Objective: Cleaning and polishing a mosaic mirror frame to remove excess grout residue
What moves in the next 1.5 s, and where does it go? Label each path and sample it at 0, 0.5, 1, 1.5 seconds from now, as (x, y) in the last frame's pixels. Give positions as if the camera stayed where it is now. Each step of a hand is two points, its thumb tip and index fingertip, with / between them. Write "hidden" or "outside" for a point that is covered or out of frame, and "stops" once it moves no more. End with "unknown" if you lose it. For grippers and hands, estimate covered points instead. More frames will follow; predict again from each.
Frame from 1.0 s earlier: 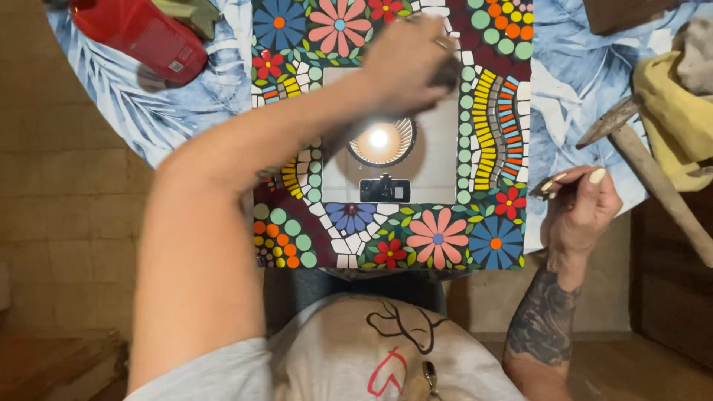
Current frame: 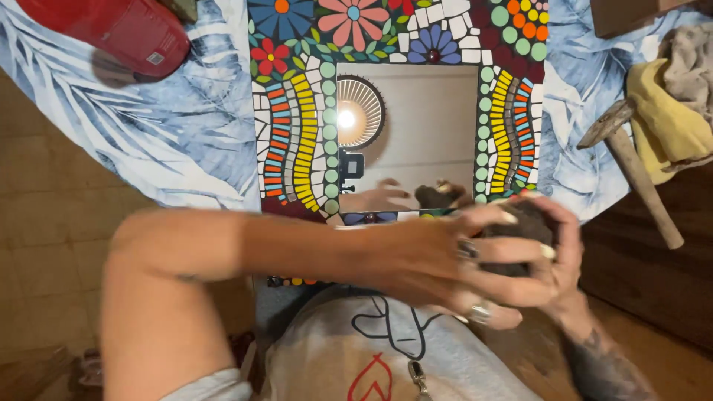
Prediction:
dark scouring pad: (517, 237) (358, 226) (313, 215) (340, 158)
left hand: (541, 288)/(571, 297) (285, 182)/(266, 149) (258, 176)/(246, 137) (253, 162)/(248, 135)
right hand: (508, 252)/(544, 202) (365, 236)/(375, 228) (333, 197)/(345, 208) (363, 150)/(366, 142)

